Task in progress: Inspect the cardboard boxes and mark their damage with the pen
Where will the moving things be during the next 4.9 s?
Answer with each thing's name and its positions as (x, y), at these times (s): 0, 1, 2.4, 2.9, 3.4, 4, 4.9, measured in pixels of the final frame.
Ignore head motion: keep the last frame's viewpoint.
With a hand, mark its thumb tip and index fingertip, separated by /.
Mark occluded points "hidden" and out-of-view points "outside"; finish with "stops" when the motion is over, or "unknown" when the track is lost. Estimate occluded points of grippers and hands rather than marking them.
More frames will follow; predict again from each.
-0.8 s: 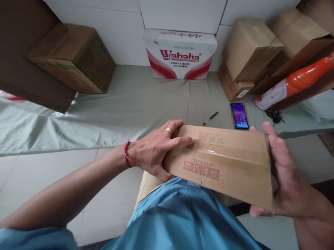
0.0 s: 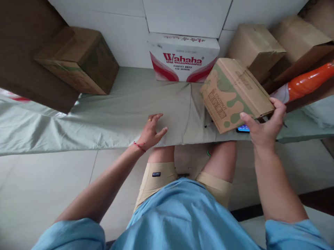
brown coconut-print box with a hole: (235, 94) (229, 83) stops
brown and green coconut-print box: (81, 61) (81, 61) hidden hidden (105, 73) (176, 154) (190, 148)
left hand: (166, 128)/(164, 116) (162, 132)/(164, 129) unknown
right hand: (239, 112)/(268, 98) (218, 100)/(240, 87) (226, 159)/(226, 155) (226, 163)/(222, 163) (222, 162)/(219, 161) (220, 155)/(215, 150) (227, 159)/(222, 146)

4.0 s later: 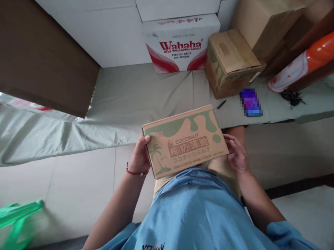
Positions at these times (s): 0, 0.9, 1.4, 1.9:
brown and green coconut-print box: (185, 142) (198, 134) (213, 135) (222, 125)
left hand: (150, 136)/(156, 130) (159, 132)/(170, 131) (156, 133)/(173, 134) (170, 143)/(176, 131)
right hand: (230, 141)/(224, 137) (238, 143)/(231, 132) (242, 139)/(243, 129) (244, 140)/(238, 136)

